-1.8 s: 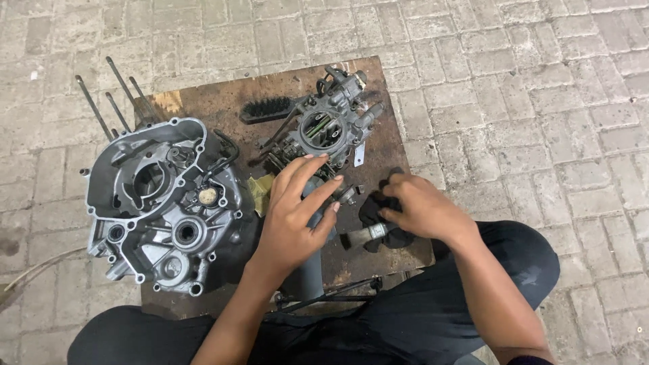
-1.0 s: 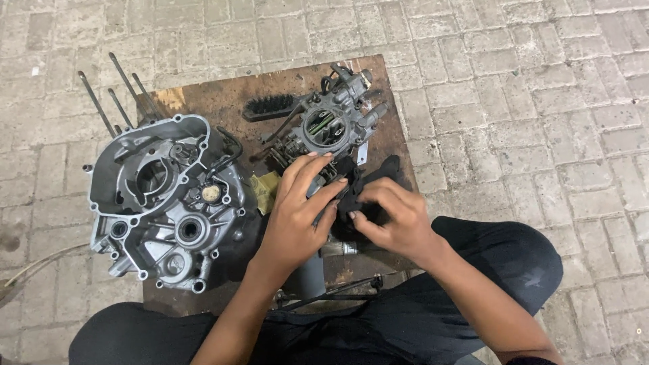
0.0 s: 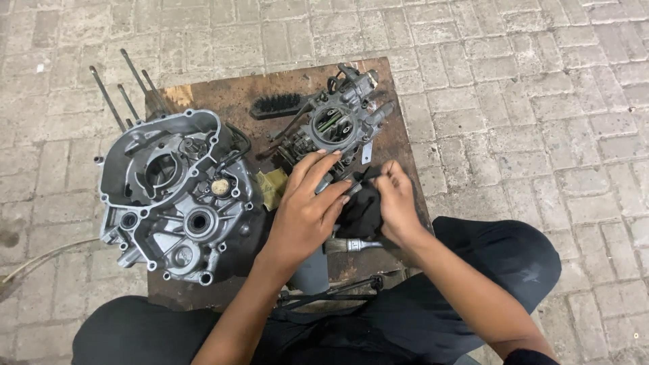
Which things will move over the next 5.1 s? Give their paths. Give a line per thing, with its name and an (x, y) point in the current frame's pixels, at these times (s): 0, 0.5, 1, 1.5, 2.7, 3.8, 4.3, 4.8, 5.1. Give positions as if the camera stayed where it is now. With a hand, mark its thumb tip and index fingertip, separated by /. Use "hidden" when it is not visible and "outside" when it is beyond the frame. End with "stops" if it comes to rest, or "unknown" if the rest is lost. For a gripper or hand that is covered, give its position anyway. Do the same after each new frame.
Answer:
black cloth rag: (362, 208) (377, 181) (359, 202) (378, 198) (361, 210) (377, 220) (382, 192) stops
small gray sandpaper piece: hidden hidden hidden hidden hidden hidden hidden (376, 210) (389, 222)
left hand: (347, 193)/(351, 183) (347, 193)/(349, 183) (347, 193)/(351, 184) (348, 195)/(349, 185) (335, 183)/(349, 185) (317, 242)/(313, 218) (325, 230)/(325, 209) (342, 230)/(350, 225) (364, 237)/(369, 227)
right hand: (375, 182)/(379, 177) (392, 192)/(397, 186) (365, 186)/(369, 188) (387, 172)/(388, 173) (367, 182)/(365, 185) (390, 212)/(398, 208) (352, 207)/(361, 199) (380, 210)/(378, 204) (389, 223)/(386, 217)

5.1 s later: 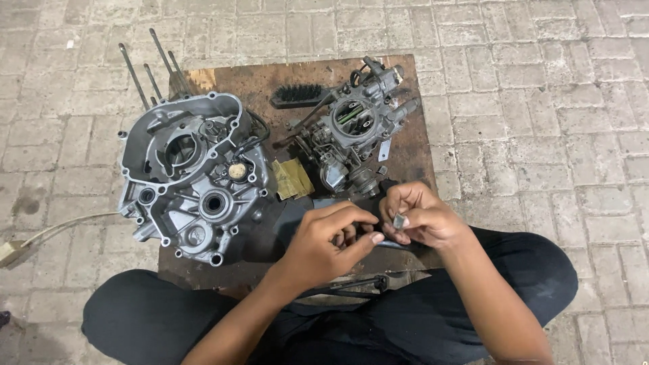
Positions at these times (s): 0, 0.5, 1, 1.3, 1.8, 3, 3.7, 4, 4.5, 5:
small gray sandpaper piece: (400, 221) (367, 224) (369, 230) (368, 221) (375, 220) (380, 190) (379, 190) (381, 185) (379, 185) (384, 171)
left hand: (374, 232)/(380, 223) (363, 225)/(367, 226) (360, 231)/(364, 236) (360, 218)/(369, 216) (366, 221)/(377, 217) (362, 199)/(364, 181) (376, 195)/(373, 157) stops
right hand: (400, 222)/(397, 216) (372, 229)/(374, 227) (375, 223)/(380, 241) (373, 222)/(370, 228) (378, 223)/(367, 223) (385, 184)/(383, 188) (384, 186)/(382, 197) (388, 183)/(386, 195) (386, 186)/(385, 198) (389, 174)/(388, 183)

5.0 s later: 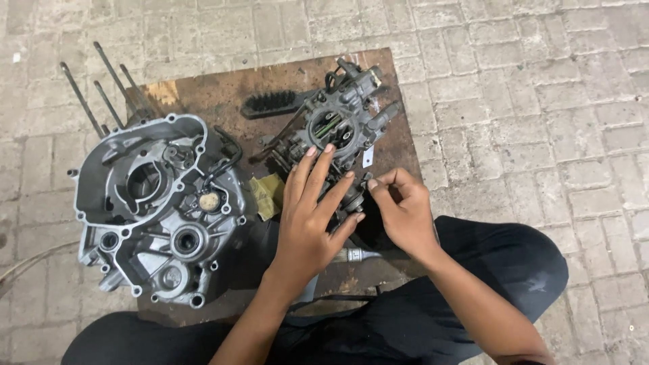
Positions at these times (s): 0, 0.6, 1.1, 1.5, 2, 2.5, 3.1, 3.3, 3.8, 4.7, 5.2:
small gray sandpaper piece: (368, 181) (368, 222) (372, 216) (369, 222) (369, 221) (367, 201) (368, 209) (369, 208) (370, 213) hidden hidden
left hand: (363, 211)/(353, 174) (358, 217)/(364, 221) (361, 219)/(367, 220) (356, 219)/(370, 224) (358, 227)/(361, 208) (362, 213)/(364, 185) (367, 213)/(369, 187) (369, 214)/(371, 189) (367, 213)/(373, 189) (366, 205)/(373, 186) (367, 204)/(373, 186)
right hand: (374, 184)/(373, 194) (371, 223)/(374, 224) (368, 221)/(375, 218) (373, 227)/(372, 230) (376, 224)/(378, 221) (375, 200)/(374, 196) (378, 200)/(376, 200) (375, 202)/(374, 201) (377, 211)/(377, 206) stops

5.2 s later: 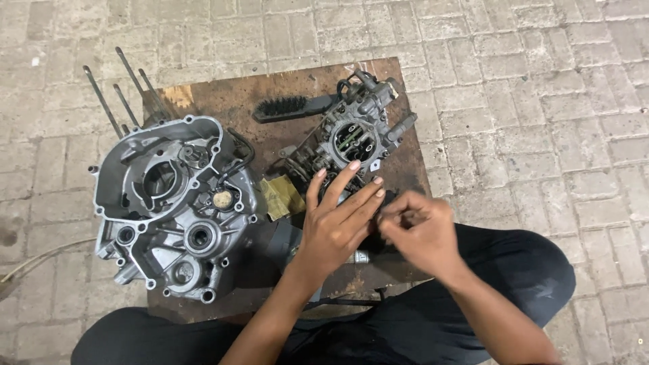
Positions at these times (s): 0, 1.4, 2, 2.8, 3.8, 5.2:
metal carburetor: (354, 139) (351, 141) (349, 139) (350, 138) (348, 138) (337, 138)
small gray sandpaper piece: hidden (377, 214) (397, 197) (379, 210) (376, 218) hidden
left hand: (377, 209)/(383, 191) (375, 214)/(381, 190) (362, 210)/(379, 186) (362, 211)/(379, 187) (363, 210)/(377, 185) (350, 200)/(346, 175)
right hand: (384, 220)/(383, 215) (385, 214)/(387, 210) (403, 199)/(405, 192) (384, 210)/(384, 208) (379, 212)/(379, 223) (388, 192)/(382, 189)

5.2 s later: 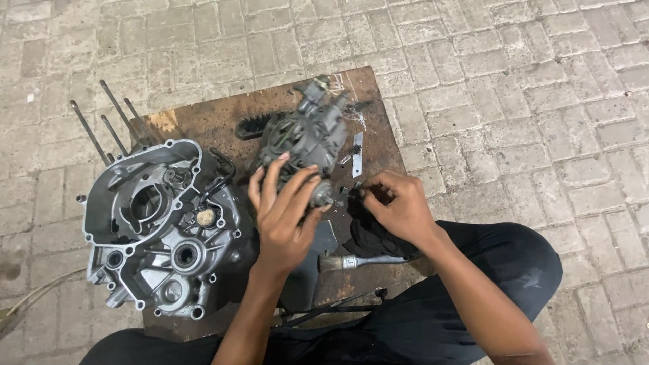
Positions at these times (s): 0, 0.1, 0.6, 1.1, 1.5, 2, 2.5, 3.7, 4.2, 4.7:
metal carburetor: (307, 142) (302, 143) (307, 142) (319, 150) (320, 147) (325, 150) (306, 149) (300, 145) stops
left hand: (329, 201)/(322, 177) (324, 196)/(313, 172) (329, 197)/(315, 170) (359, 208)/(352, 187) (350, 200)/(334, 172) (321, 195)/(303, 167) (292, 192)/(269, 169) (286, 215)/(261, 172) (290, 245)/(280, 217) (288, 256)/(282, 224)
right hand: (371, 190)/(365, 188) (370, 190)/(366, 187) (366, 193)/(362, 190) (360, 193)/(363, 194) (349, 208)/(358, 166) (339, 184)/(354, 155) (327, 182)/(343, 146) (355, 210)/(364, 215) (306, 278)/(303, 252) (318, 266)/(318, 249)

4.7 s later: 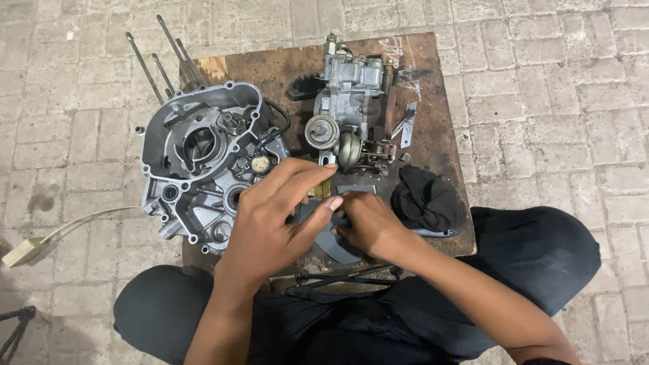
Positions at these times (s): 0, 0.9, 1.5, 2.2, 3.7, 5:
yellow sandpaper piece: (321, 191) hidden hidden hidden hidden (333, 200)
left hand: (335, 203)/(333, 170) (345, 213)/(342, 181) (340, 207)/(336, 179) (332, 208)/(332, 179) (337, 214)/(339, 186) (325, 200)/(328, 200)
right hand: (342, 232)/(343, 216) (345, 222)/(343, 212) (352, 213)/(352, 208) (336, 230)/(328, 218) (342, 210)/(340, 202) (350, 200)/(344, 210)

